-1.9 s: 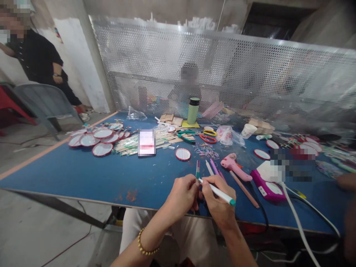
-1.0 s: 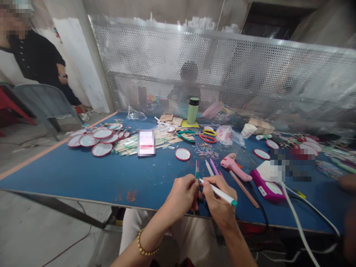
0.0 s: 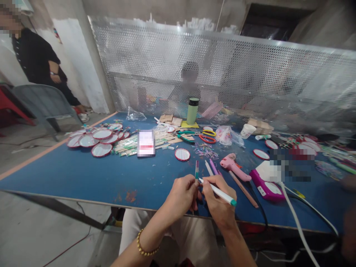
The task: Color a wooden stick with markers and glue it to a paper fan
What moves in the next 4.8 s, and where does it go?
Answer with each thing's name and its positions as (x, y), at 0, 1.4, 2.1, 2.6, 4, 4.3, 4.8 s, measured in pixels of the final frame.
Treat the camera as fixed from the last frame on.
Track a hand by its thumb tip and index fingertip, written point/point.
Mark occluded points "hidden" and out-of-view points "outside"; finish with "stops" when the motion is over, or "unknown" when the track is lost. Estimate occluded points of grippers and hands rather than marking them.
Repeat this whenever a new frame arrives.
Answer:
white marker with teal end: (218, 191) hidden (233, 182) (230, 185) (236, 183) stops

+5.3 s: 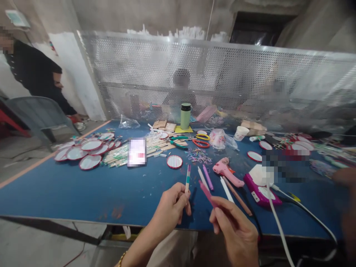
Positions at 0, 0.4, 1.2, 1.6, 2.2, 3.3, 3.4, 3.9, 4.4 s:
magenta marker: (211, 200) (225, 189) (211, 188) (205, 194) stops
right hand: (215, 207)/(210, 200) (230, 187)/(223, 190) (199, 173)/(198, 180) (190, 180)/(190, 190) (189, 183)/(189, 192) stops

